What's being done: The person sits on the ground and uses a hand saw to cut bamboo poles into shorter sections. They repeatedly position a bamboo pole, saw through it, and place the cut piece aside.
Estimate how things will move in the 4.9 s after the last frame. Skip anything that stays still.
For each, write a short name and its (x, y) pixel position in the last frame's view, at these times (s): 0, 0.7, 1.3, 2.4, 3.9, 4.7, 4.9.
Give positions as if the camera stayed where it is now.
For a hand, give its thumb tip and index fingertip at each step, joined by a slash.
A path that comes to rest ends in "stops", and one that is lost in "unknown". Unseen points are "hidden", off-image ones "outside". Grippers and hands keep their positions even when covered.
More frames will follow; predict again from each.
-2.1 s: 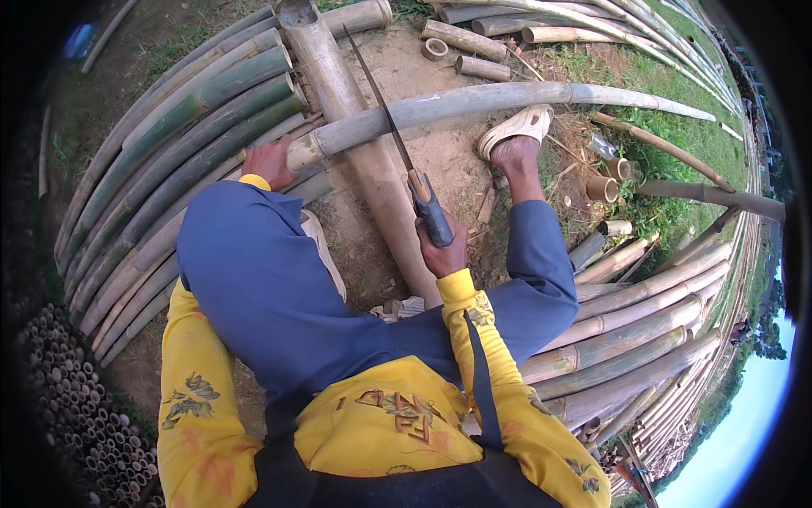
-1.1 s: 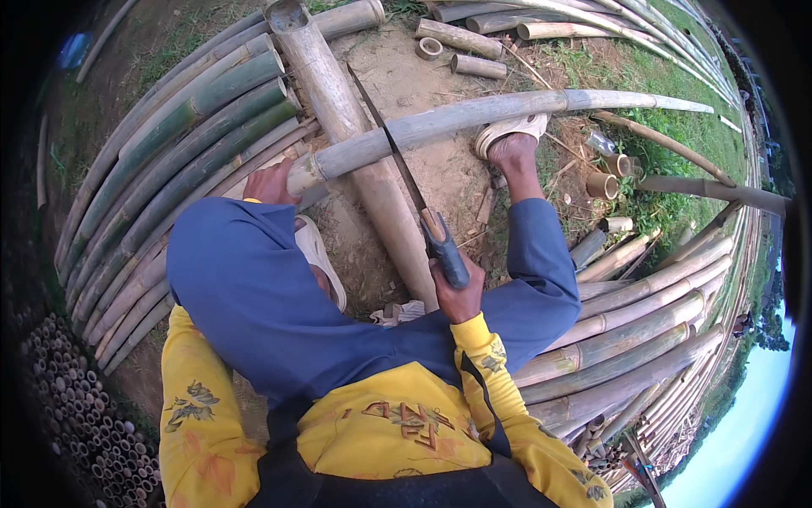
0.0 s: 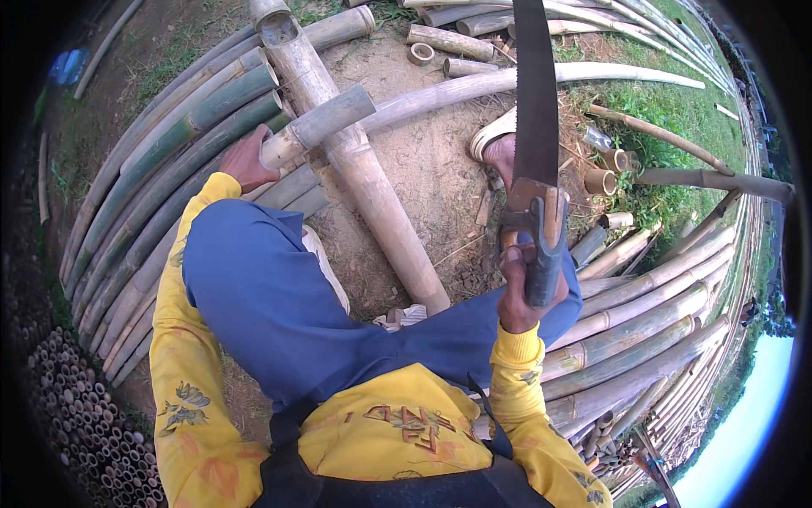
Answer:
hand saw: (537, 146) (409, 164) (457, 160) stops
thick pale bamboo section: (235, 182) (221, 160) (244, 188) (233, 205) (187, 235) (184, 243) (172, 252)
left hand: (277, 171)/(269, 135) (262, 146)/(257, 115) (281, 175)/(287, 149) (287, 179)/(285, 158) (289, 164)/(282, 141) (295, 164)/(286, 142) (286, 169)/(275, 145)
right hand: (509, 258)/(518, 249) (419, 243)/(422, 246) (438, 243)/(444, 225) (329, 207)/(341, 210) (318, 187)/(326, 188) (559, 350)/(572, 353) (567, 335)/(564, 335)

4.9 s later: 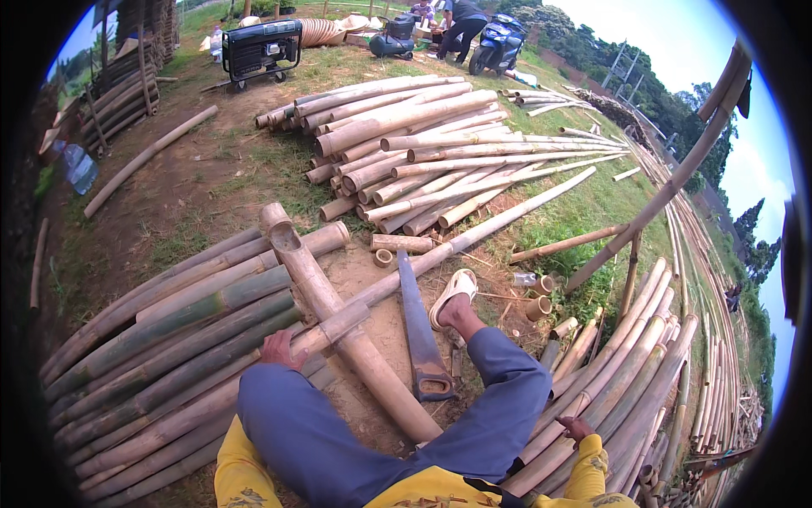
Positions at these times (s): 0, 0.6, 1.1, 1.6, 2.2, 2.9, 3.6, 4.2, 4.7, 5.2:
thick pale bamboo section: (226, 392) (234, 390) (228, 390) (228, 390) (217, 403) (198, 339) (157, 287) stops
long tapered grey bamboo pole: (475, 235) (475, 235) (475, 235) (475, 235) (475, 235) (475, 235) (475, 235) (475, 235) (468, 241) (459, 242)
left hand: (302, 352)/(292, 332) (291, 365)/(276, 343) (284, 369)/(266, 349) (272, 416)/(255, 407) (207, 404)/(227, 414) (150, 345)/(158, 351) (186, 329)/(176, 323) (314, 282)/(312, 278) (360, 323)/(347, 300) (351, 313)/(345, 295)
right hand: (559, 423)/(558, 427) (594, 452)/(586, 462) (553, 377)/(541, 379) (449, 324)/(450, 313) (375, 298)/(383, 304) (346, 280)/(353, 291) (358, 235)/(358, 244) (410, 380)/(419, 379) (408, 400)/(423, 393) (431, 387)/(432, 387)

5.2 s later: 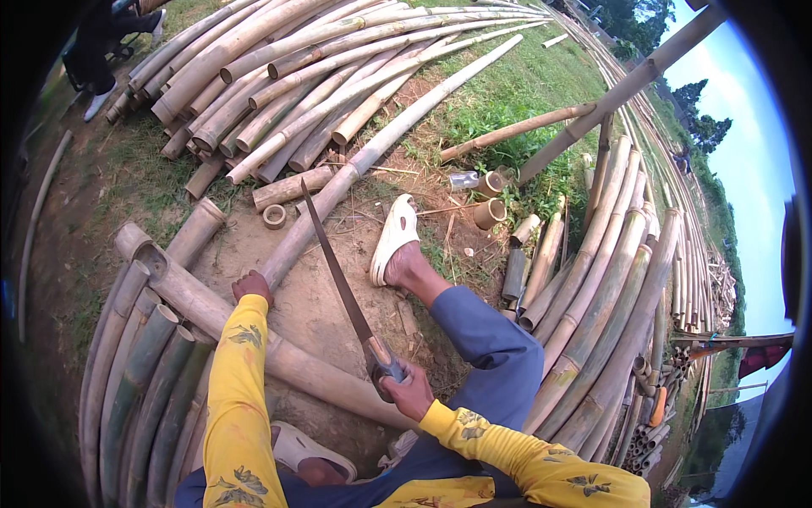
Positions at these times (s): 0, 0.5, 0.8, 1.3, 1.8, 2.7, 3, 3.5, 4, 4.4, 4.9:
hand saw: (351, 302) (556, 227) (541, 313) hidden hidden hidden hidden hidden hidden hidden hidden
long tapered grey bamboo pole: (362, 161) (361, 146) (328, 151) (267, 243) (289, 286) (308, 342) (308, 342) (338, 273) (239, 323) (218, 365) (211, 440)
left hand: (265, 296)/(251, 277) (251, 288)/(234, 262) (203, 329)/(181, 297) (166, 492)/(141, 471) (205, 507)/(178, 488) (229, 477)/(219, 489) (299, 322)/(277, 297) (349, 292)/(321, 271) (230, 364)/(210, 334) (176, 490)/(153, 463) (200, 507)/(176, 489)
right hand: (383, 378)/(384, 374) (570, 314)/(581, 320) (538, 329)/(549, 335) (476, 366)/(485, 358) (469, 379)/(476, 372) (478, 359)/(470, 354) (475, 365)/(502, 323) (456, 321)/(458, 305) (459, 303)/(463, 296) (392, 280)/(377, 260) (319, 305)/(275, 285)

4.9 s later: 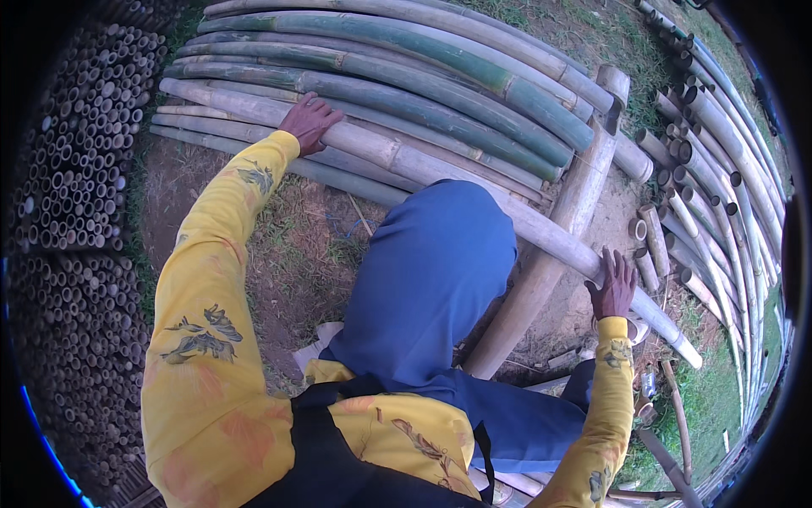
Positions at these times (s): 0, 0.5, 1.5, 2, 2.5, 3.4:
long tapered grey bamboo pole: (444, 174) (417, 185) (472, 203) (449, 161) (469, 169) (455, 177)
thin bamboo measuring stick: (406, 137) (406, 137) (384, 131) (386, 81) (345, 128) (333, 142)
left hand: (318, 145)/(336, 116) (273, 147)/(287, 124) (428, 150)/(440, 138) (430, 103)/(432, 86) (396, 162)/(392, 140) (390, 175)/(396, 156)
right hand: (589, 285)/(608, 246) (556, 268)/(563, 235) (501, 233)/(513, 200) (508, 207)/(524, 170) (512, 216)/(514, 202) (512, 240)/(516, 215)

